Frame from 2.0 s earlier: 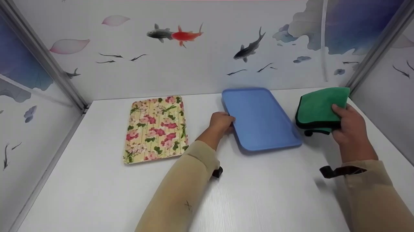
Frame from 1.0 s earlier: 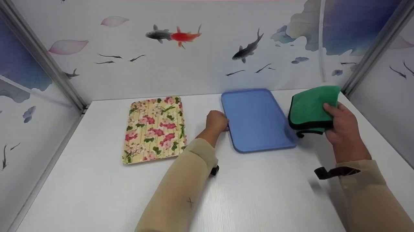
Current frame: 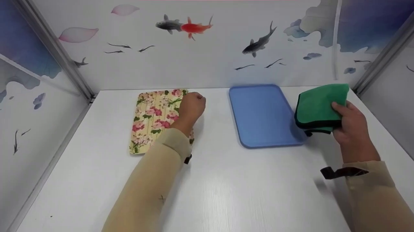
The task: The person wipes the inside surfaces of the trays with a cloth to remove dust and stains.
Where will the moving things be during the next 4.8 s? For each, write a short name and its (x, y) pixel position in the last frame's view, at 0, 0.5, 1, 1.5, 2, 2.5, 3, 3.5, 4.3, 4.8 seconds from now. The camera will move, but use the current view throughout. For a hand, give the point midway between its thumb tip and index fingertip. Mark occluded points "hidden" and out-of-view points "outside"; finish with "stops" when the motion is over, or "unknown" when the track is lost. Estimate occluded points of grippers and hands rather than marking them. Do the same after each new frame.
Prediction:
yellow floral tray: (162, 121) (162, 121) (162, 121) (162, 121) (162, 121) (163, 121) (173, 118) (186, 112) (220, 110) (220, 110)
green cloth with black trim: (320, 107) (319, 107) (320, 107) (320, 108) (320, 108) (320, 108) (321, 108) (321, 108) (320, 107) (305, 108)
left hand: (207, 100) (177, 97) (151, 104) (137, 114) (140, 124) (142, 125) (149, 122) (168, 114) (198, 112) (199, 112)
right hand: (335, 101) (334, 101) (335, 102) (335, 101) (335, 101) (335, 102) (336, 101) (336, 101) (335, 99) (318, 100)

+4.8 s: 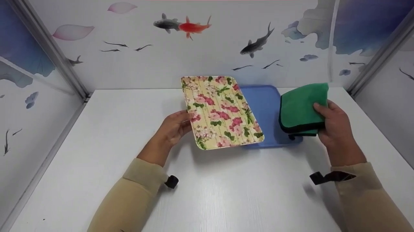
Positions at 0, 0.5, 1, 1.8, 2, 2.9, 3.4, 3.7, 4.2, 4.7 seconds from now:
green cloth with black trim: (303, 108) (279, 120) (262, 125) (254, 127) (250, 128) (232, 127) (229, 123) (229, 119) (234, 111) (242, 107)
right hand: (316, 101) (289, 113) (266, 130) (249, 142) (244, 144) (225, 147) (222, 141) (223, 137) (228, 128) (233, 119)

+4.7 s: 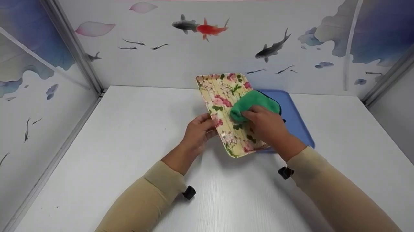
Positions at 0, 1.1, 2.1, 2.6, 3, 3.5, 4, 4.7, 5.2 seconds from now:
green cloth with black trim: (256, 108) (248, 100) (234, 99) (231, 96) (231, 91) (231, 89) (243, 87) (250, 88) (248, 90)
right hand: (247, 120) (236, 110) (222, 114) (219, 108) (219, 99) (219, 97) (230, 93) (246, 94) (237, 98)

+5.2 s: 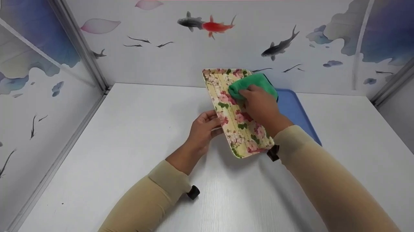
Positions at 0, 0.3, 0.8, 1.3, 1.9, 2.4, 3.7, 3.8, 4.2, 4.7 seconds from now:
yellow floral tray: (241, 111) (240, 111) (238, 110) (238, 110) (239, 110) (238, 109) (234, 107) stops
green cloth with black trim: (254, 89) (245, 90) (236, 94) (236, 97) (246, 96) (256, 95) (243, 106) (242, 106) (239, 110) (237, 113)
right hand: (243, 97) (236, 99) (227, 108) (231, 114) (244, 114) (254, 110) (237, 121) (236, 122) (236, 128) (244, 131)

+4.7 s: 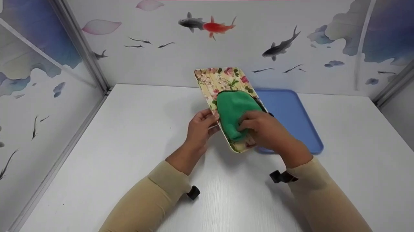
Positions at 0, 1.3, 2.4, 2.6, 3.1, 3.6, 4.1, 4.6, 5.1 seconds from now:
yellow floral tray: (234, 107) (226, 100) (224, 99) (224, 99) stops
green cloth with black trim: (239, 114) (259, 102) (253, 108) (245, 111) (235, 118) (241, 115) (258, 107) (267, 103) (273, 104)
left hand: (220, 113) (213, 109) (210, 108) (210, 108) (208, 108) stops
right hand: (245, 132) (263, 116) (253, 124) (246, 127) (238, 136) (250, 130) (262, 122) (269, 118) (279, 112)

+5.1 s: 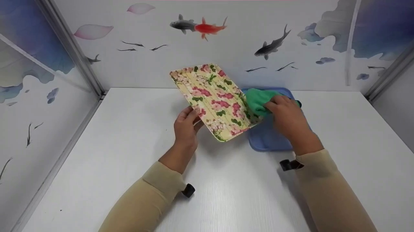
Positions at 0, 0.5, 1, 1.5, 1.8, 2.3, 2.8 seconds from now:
yellow floral tray: (215, 101) (215, 103) (209, 109) (210, 116) (211, 115) (209, 117) (207, 120)
green cloth with black trim: (267, 102) (282, 105) (304, 94) (310, 93) (311, 92) (308, 94) (305, 96)
left hand: (201, 107) (195, 105) (186, 107) (189, 111) (190, 113) (185, 118) (182, 123)
right hand: (273, 110) (301, 96) (323, 88) (329, 86) (329, 87) (326, 87) (325, 89)

